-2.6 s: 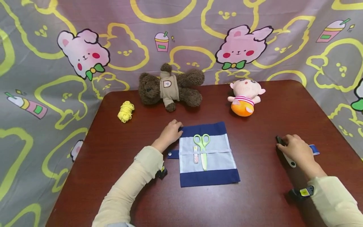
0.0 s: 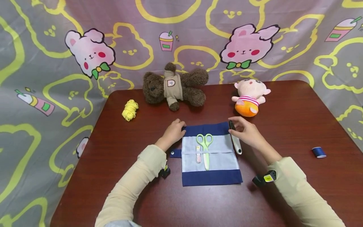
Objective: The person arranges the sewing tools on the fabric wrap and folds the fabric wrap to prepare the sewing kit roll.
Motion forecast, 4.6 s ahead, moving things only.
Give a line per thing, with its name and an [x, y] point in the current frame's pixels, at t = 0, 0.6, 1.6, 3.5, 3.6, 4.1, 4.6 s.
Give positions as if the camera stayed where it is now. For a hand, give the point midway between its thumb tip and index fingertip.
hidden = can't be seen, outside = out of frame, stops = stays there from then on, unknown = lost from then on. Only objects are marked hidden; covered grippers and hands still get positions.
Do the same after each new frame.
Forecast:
white thread snips with black cap: [235, 138] [227, 134] [224, 141] [225, 147] [225, 148] [226, 150] [225, 151]
right hand: [229, 125] [224, 122] [222, 129] [220, 135] [220, 135] [220, 137] [220, 138]

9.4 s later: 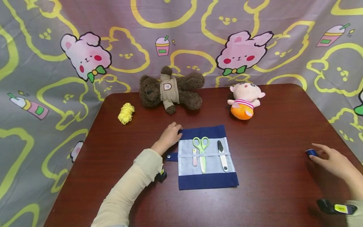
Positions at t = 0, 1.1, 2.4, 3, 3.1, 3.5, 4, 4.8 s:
blue thread spool: [312, 154] [305, 150] [218, 144] [213, 146] [212, 147] [211, 148] [209, 151] [208, 150]
right hand: [313, 150] [304, 152] [220, 146] [212, 149] [211, 149] [211, 151] [208, 152] [207, 153]

